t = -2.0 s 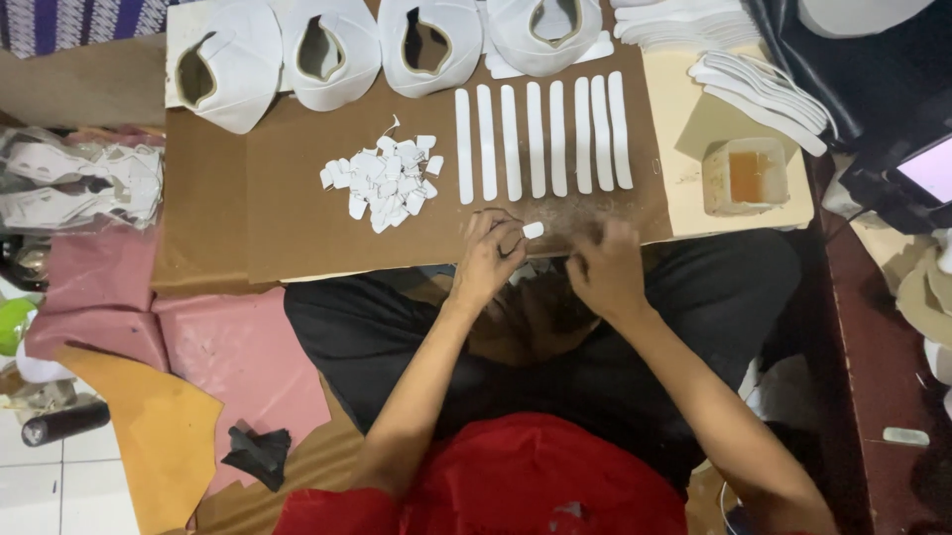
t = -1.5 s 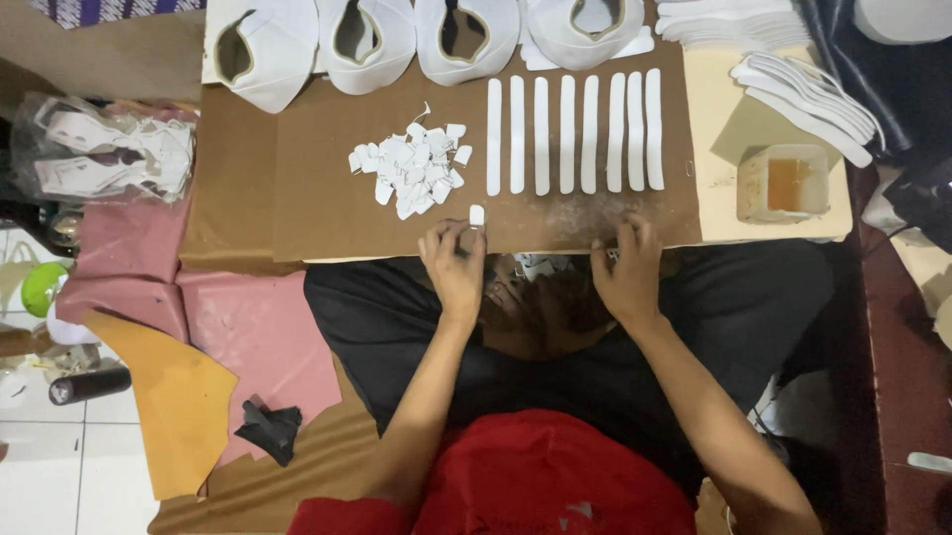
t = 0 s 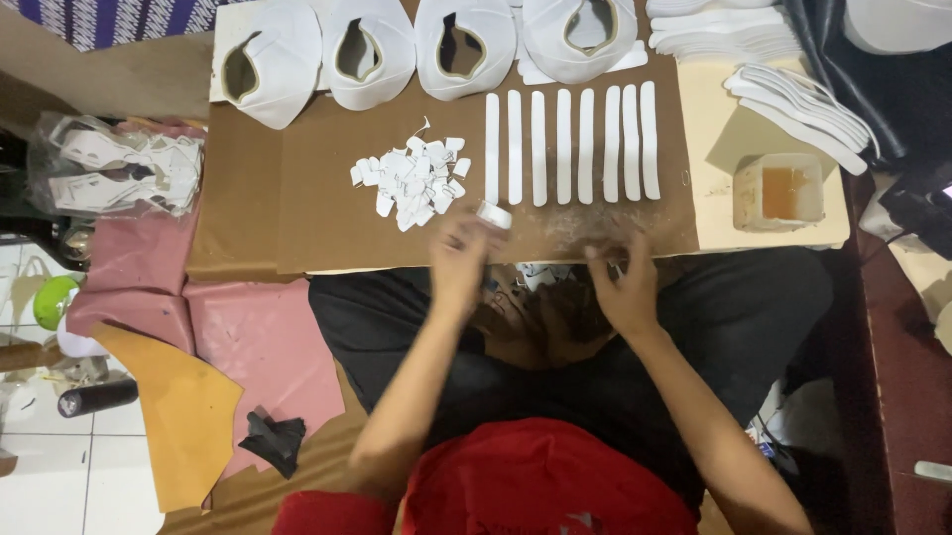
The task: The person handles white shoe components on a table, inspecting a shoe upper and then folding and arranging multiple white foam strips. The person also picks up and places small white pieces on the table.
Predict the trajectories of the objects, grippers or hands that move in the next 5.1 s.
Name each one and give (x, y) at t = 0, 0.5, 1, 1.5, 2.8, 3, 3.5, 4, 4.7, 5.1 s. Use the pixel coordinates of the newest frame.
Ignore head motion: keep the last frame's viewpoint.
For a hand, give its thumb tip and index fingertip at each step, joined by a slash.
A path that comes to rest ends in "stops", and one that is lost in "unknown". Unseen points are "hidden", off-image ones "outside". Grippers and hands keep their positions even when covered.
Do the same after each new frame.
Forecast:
small white tab piece: (494, 217) (554, 249) (545, 238) (543, 241) (546, 240) (547, 242) (546, 241) (541, 234) (503, 222) (503, 220)
left hand: (485, 225)/(486, 223) (556, 256)/(551, 244) (535, 245)/(538, 244) (535, 253)/(530, 244) (540, 252)/(538, 242) (541, 252)/(537, 240) (542, 250)/(534, 243) (529, 250)/(525, 250) (469, 243)/(456, 231) (468, 237)/(463, 236)
right hand: (588, 247)/(604, 218) (557, 244)/(584, 204) (561, 236)/(578, 192) (558, 242)/(555, 229) (557, 279)/(557, 262) (563, 281)/(563, 268) (576, 273)/(579, 263) (555, 247)/(564, 232) (504, 240)/(511, 226) (498, 239)/(533, 209)

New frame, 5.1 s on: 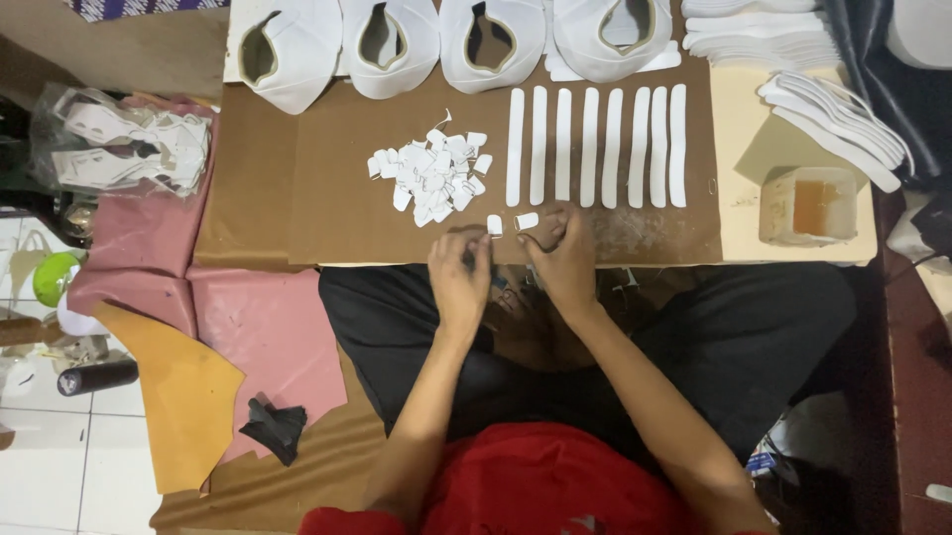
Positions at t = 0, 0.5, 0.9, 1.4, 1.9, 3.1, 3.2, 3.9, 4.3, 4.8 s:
left hand: (491, 236)/(486, 234) (520, 236)/(517, 221) (525, 244)/(507, 241) (511, 247)/(507, 247) (456, 209)/(451, 203) (462, 201)/(459, 192) stops
right hand: (521, 239)/(558, 210) (530, 237)/(555, 201) (529, 238)/(546, 209) (516, 241)/(536, 210) (541, 238)/(561, 211) (545, 230)/(561, 192) (554, 226)/(569, 193) (584, 225)/(593, 199) (586, 231)/(594, 206) (597, 225)/(606, 203)

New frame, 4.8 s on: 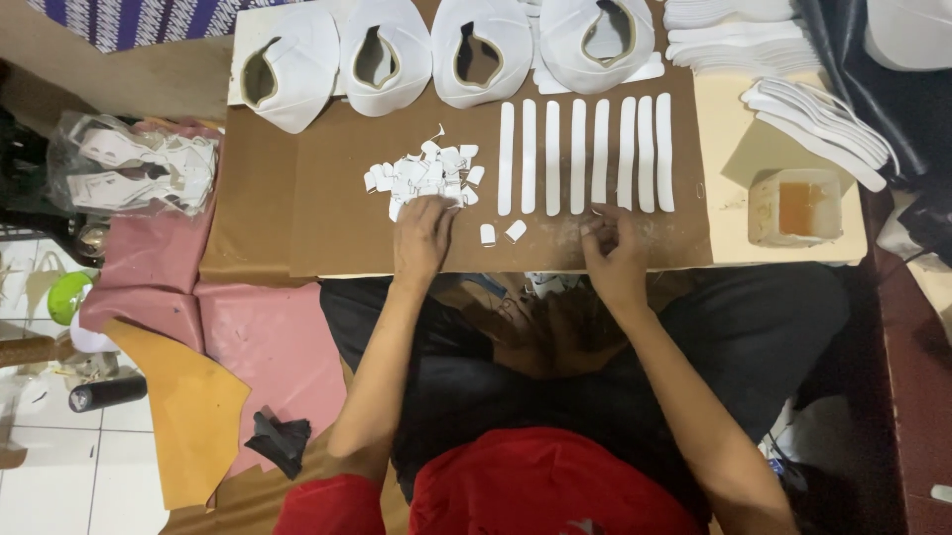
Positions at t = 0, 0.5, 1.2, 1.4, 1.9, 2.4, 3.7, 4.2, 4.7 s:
small white tab piece: hidden (448, 207) (580, 257) (576, 262) (579, 261) (578, 266) (573, 246) stops
left hand: (451, 208)/(454, 201) (455, 211)/(454, 190) (592, 276)/(586, 261) (579, 270)/(575, 267) (589, 275)/(582, 272) (574, 268)/(575, 270) (565, 254)/(562, 243) stops
right hand: (585, 230)/(594, 209) (578, 238)/(586, 215) (594, 269)/(618, 261) (585, 278)/(615, 245) (587, 261)/(608, 247) (579, 263)/(594, 243) (789, 214)/(798, 215) (806, 245)/(814, 246) (590, 275)/(576, 248)

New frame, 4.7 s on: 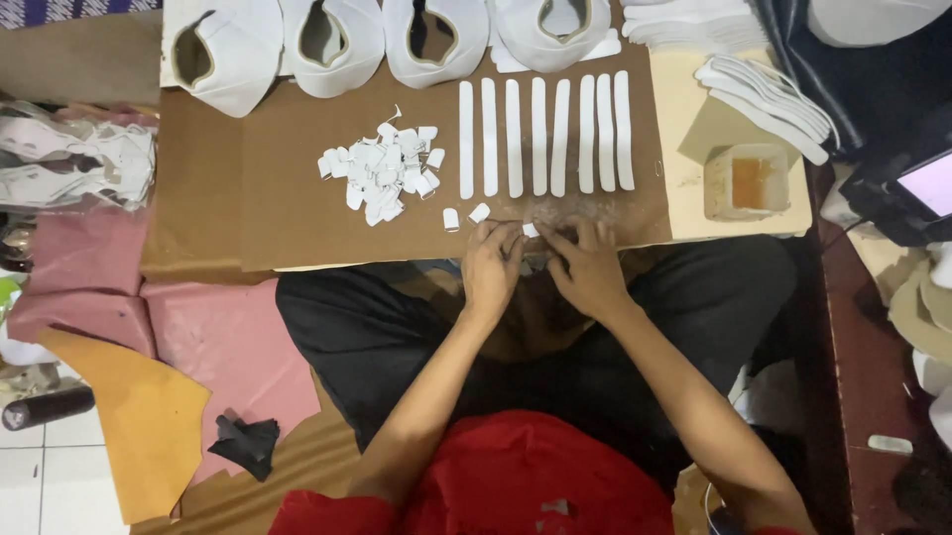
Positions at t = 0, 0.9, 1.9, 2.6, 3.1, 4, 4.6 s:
small white tab piece: (530, 229) (528, 229) (530, 230) (532, 228) (533, 227) (497, 218) (499, 214)
left hand: (528, 237)/(522, 227) (524, 237)/(522, 228) (526, 238)/(522, 227) (524, 241)/(519, 233) (529, 238)/(519, 231) (489, 234)/(489, 233) (453, 240)/(458, 240)
right hand: (552, 254)/(538, 227) (549, 257)/(545, 234) (558, 261)/(549, 236) (569, 240)/(573, 223) (564, 246)/(576, 215) (503, 229)/(526, 206) (497, 226)/(525, 206)

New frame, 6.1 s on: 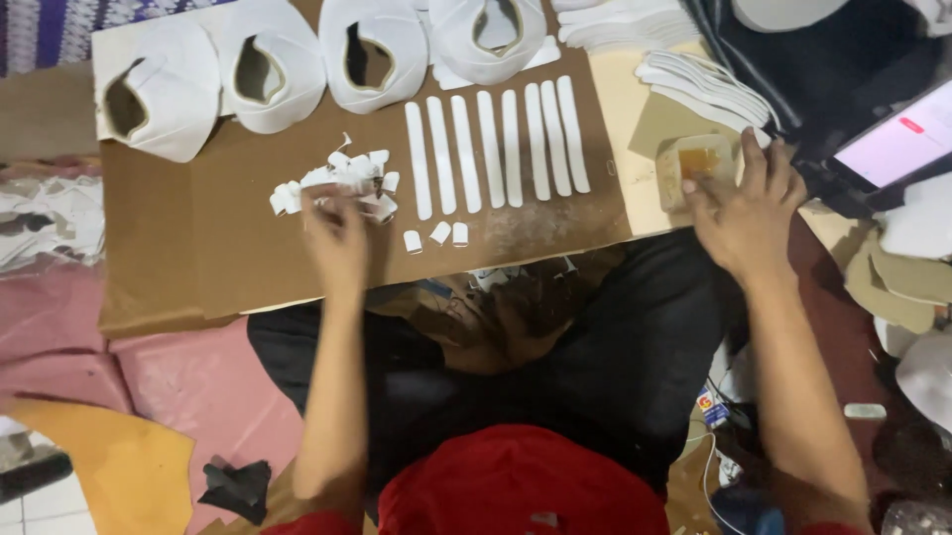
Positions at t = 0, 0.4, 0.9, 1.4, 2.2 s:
small white tab piece: (326, 196) (512, 244) stops
left hand: (344, 194)/(342, 195) (510, 260)/(513, 234) (512, 259)/(500, 240) stops
right hand: (691, 188)/(701, 175) (719, 187)/(720, 188) (610, 252)/(619, 254) (537, 271)/(519, 247) (533, 277)/(526, 252)

